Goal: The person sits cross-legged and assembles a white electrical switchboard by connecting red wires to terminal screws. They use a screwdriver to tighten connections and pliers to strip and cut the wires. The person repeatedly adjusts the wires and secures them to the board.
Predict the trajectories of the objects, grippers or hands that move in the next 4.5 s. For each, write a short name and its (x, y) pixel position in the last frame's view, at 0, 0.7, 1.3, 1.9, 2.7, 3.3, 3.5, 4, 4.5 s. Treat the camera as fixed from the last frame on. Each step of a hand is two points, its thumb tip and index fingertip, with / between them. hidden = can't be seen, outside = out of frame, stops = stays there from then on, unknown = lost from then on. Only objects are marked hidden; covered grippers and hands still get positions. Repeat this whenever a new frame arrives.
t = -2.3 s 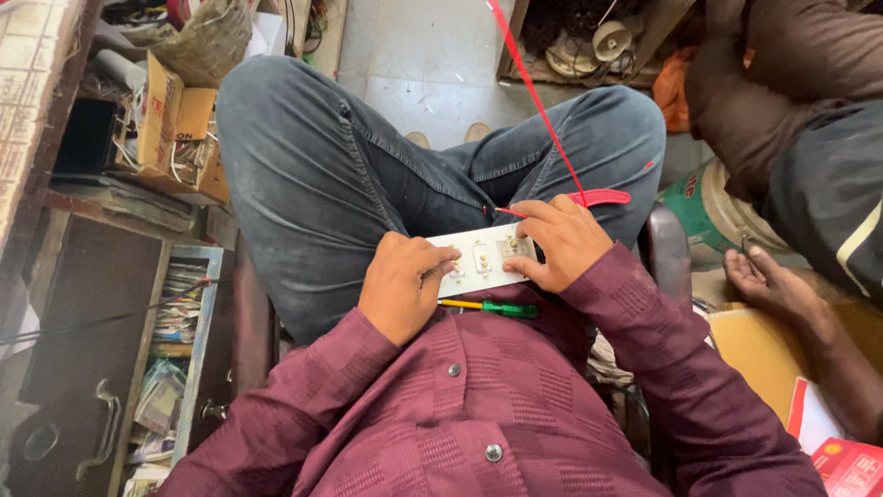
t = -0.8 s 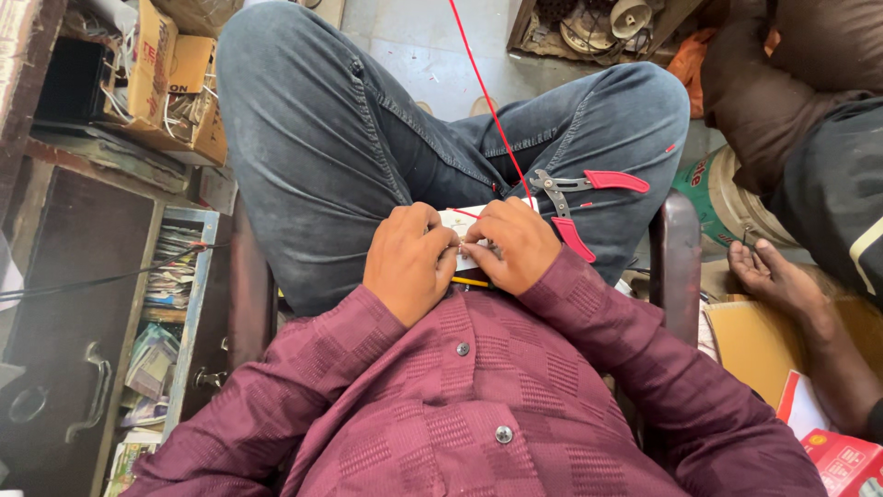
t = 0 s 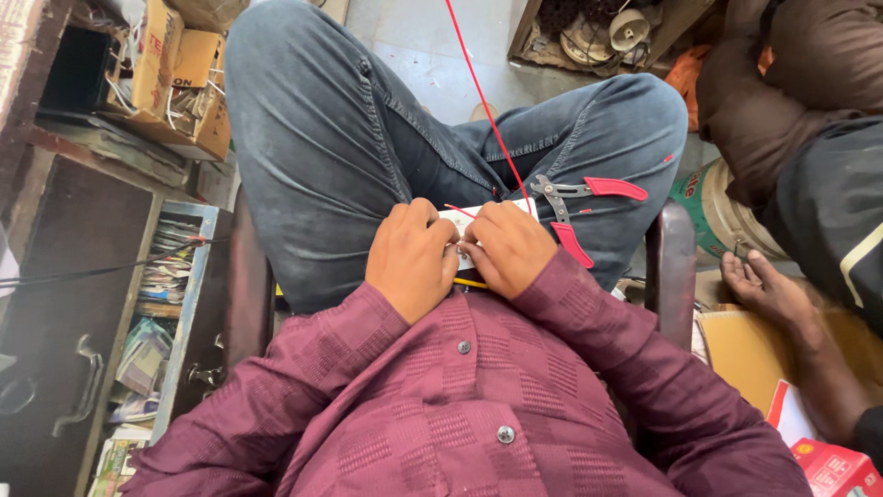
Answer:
long red wire: (490, 113) (517, 115) (492, 119) (530, 99) (532, 106) (537, 103) (521, 112) stops
left hand: (454, 247)/(449, 243) (461, 246)/(454, 241) (455, 250)/(451, 241) (457, 252)/(455, 240) (480, 247)/(481, 237) (493, 242)/(484, 231) (476, 245)/(478, 229) (465, 235)/(479, 243) (465, 237)/(486, 241)
right hand: (468, 252)/(474, 242) (479, 244)/(485, 233) (471, 253)/(471, 237) (522, 217)/(515, 216) (511, 246)/(513, 238) (523, 243)/(520, 241) (515, 250)/(510, 245) (513, 246)/(507, 245) (508, 243)/(505, 226)

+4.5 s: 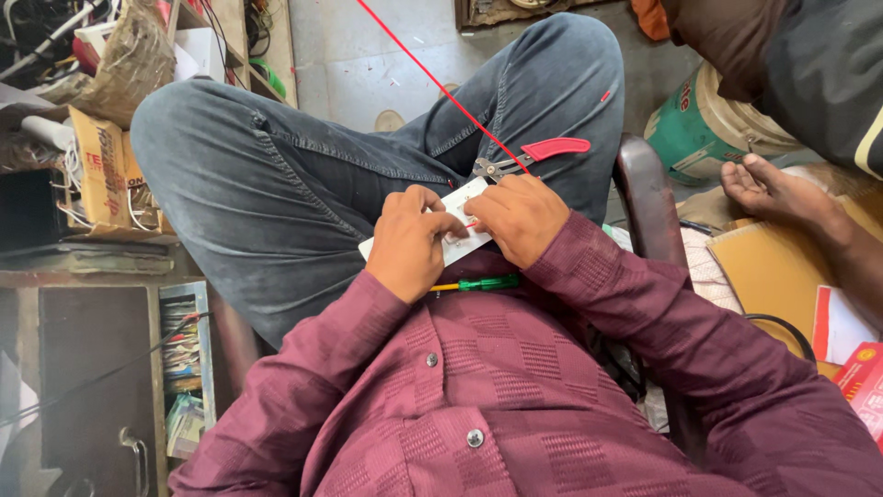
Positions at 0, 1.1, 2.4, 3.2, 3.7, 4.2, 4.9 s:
white switchboard plate: (444, 231) (432, 228) (424, 233) (410, 240) (436, 252) (446, 248) (443, 255)
long red wire: (450, 97) (384, 71) (393, 100) (376, 85) (388, 102) (396, 93) (329, 99)
green and yellow screwdriver: (461, 286) (483, 278) (480, 241) (507, 230) (484, 285) stops
red-handled wire stripper pliers: (524, 163) (524, 163) (524, 163) (524, 163) (524, 163) (540, 182) (542, 242)
left hand: (441, 235)/(462, 233) (447, 227)/(460, 211) (431, 226)/(445, 216) (424, 228)/(439, 204) (441, 241)/(447, 154) (445, 231)/(454, 159) (486, 207)/(486, 208)
right hand: (481, 229)/(471, 214) (520, 279)/(513, 269) (545, 248)/(505, 236) (542, 238)/(533, 229) (539, 235)/(538, 225) (560, 237)/(543, 147) (554, 272)/(536, 220)

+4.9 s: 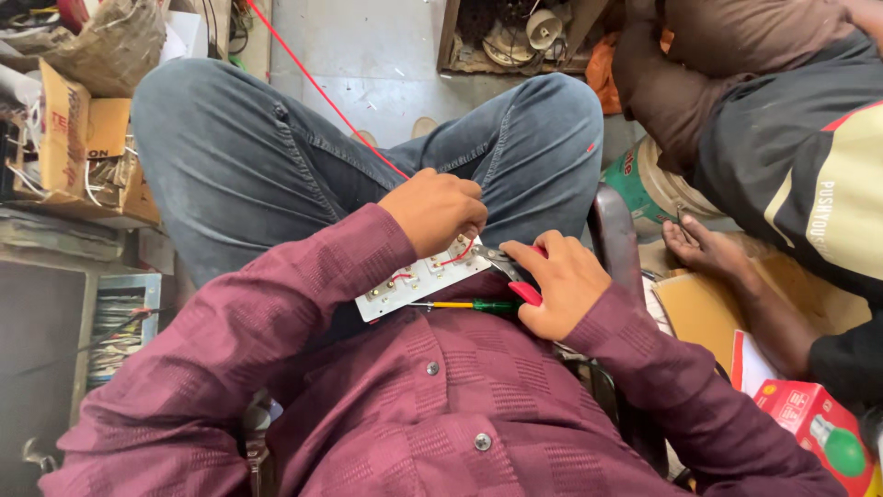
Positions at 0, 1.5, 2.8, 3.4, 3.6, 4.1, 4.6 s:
white switchboard plate: (422, 273) (429, 250) (424, 258) (425, 262) (413, 260) (421, 196) (433, 256)
long red wire: (333, 106) (264, 108) (277, 119) (273, 98) (278, 91) (288, 110) (240, 122)
red-handled wire stripper pliers: (521, 269) (531, 255) (498, 265) (539, 180) (546, 182) stops
left hand: (469, 232)/(468, 233) (461, 253)/(461, 247) (449, 254)/(449, 244) (439, 234)/(439, 229) (424, 212)/(414, 208) (391, 232)/(383, 235) (401, 258)/(411, 250)
right hand: (526, 300)/(514, 250) (535, 282)/(528, 225) (500, 288)/(491, 250) (509, 211)/(533, 165) (488, 244)/(493, 238) (454, 210)/(443, 173) (455, 239)/(430, 224)

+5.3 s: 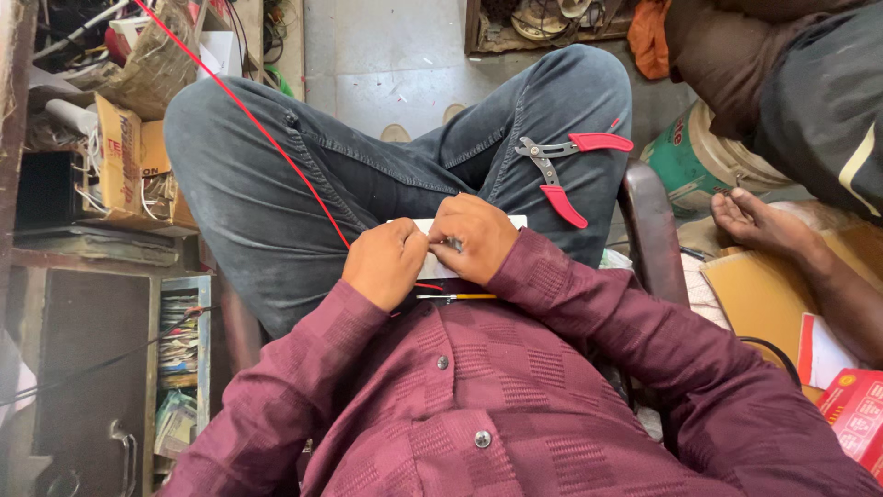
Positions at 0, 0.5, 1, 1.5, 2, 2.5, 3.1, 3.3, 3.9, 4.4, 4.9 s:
long red wire: (268, 135) (292, 129) stops
left hand: (416, 233)/(418, 242) (412, 247)/(421, 244) (425, 233)/(421, 233) (411, 241)/(420, 224) (421, 242)/(412, 241) (414, 240)/(419, 239) (418, 243)/(417, 229) (413, 241)/(419, 236) (419, 246)/(414, 224) (410, 236)/(418, 230) (424, 247)/(412, 238)

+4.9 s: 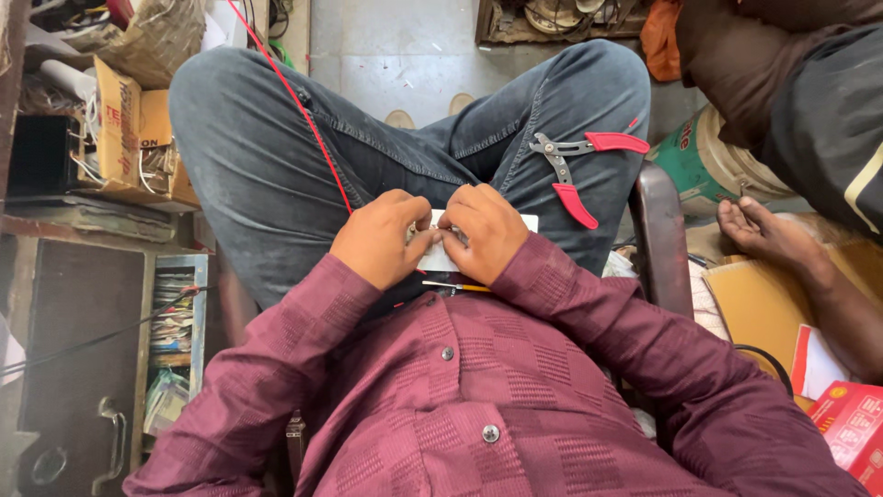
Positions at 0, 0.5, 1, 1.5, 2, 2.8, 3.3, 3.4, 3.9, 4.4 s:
white switchboard plate: (450, 243) (449, 243) (451, 243) (449, 243) (449, 244) (450, 244) (434, 241) (431, 239) (424, 229) (424, 231)
green and yellow screwdriver: (477, 289) (477, 289) (477, 289) (477, 289) (477, 289) (477, 289) (498, 293) (504, 294) (516, 301) (501, 277)
left hand: (429, 238)/(417, 228) (414, 235)/(421, 216) (422, 230)/(428, 224) (418, 234)/(421, 226) (419, 235)/(426, 224) (414, 235)/(414, 229) (416, 275)/(395, 220) (420, 283)/(401, 226) (426, 270)/(406, 220) (424, 268)/(406, 220)
right hand: (445, 238)/(447, 229) (442, 238)/(445, 231) (445, 236)/(443, 225) (439, 239)/(440, 233) (443, 239)/(446, 232) (435, 240)/(435, 228) (532, 308)/(520, 283) (530, 311)/(526, 292) (544, 320)/(535, 296) (531, 293)/(523, 275)

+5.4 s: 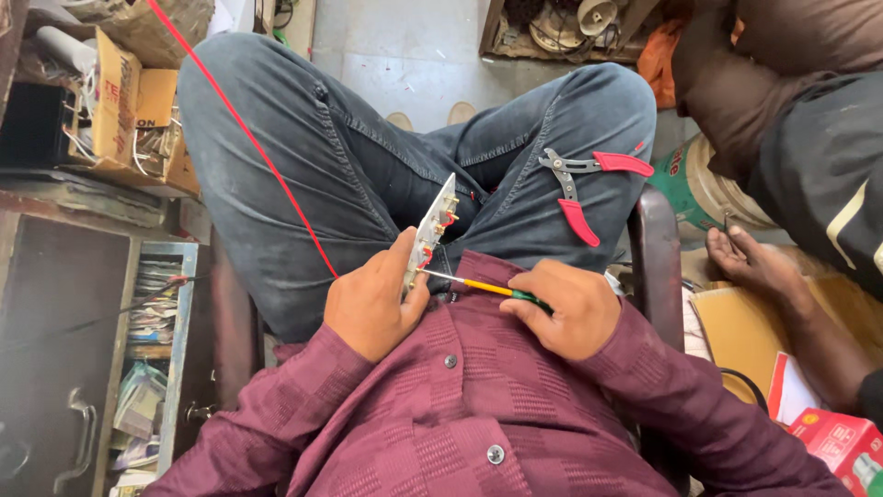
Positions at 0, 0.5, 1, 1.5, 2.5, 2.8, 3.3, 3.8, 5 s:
white switchboard plate: (429, 233) (428, 232) (417, 222) (412, 221) (479, 223) (464, 226) (454, 254) (464, 254) (464, 254)
long red wire: (254, 141) (254, 141) (254, 141) (254, 141) (254, 141) (254, 141) (254, 141) (254, 141) (288, 55)
green and yellow screwdriver: (499, 290) (486, 292) (545, 265) (528, 257) (547, 189) (523, 238) (529, 255) (469, 294) (469, 294)
red-handled wire stripper pliers: (585, 182) (585, 182) (585, 182) (585, 182) (585, 182) (585, 182) (585, 182) (585, 182) (570, 220)
left hand: (424, 280)/(410, 228) (417, 277)/(409, 230) (385, 227)/(389, 197) (372, 228)/(380, 193) (431, 106)/(439, 121) (439, 224)/(449, 204) (429, 240)/(444, 221) (422, 194)/(426, 182) (469, 220)/(478, 221)
right hand: (506, 306)/(515, 284) (493, 302)/(481, 291) (555, 272)/(551, 250) (533, 273)/(530, 254) (505, 207)/(505, 207) (498, 236)/(493, 224) (510, 272)/(520, 242) (488, 308)/(480, 300) (546, 249)/(556, 193)

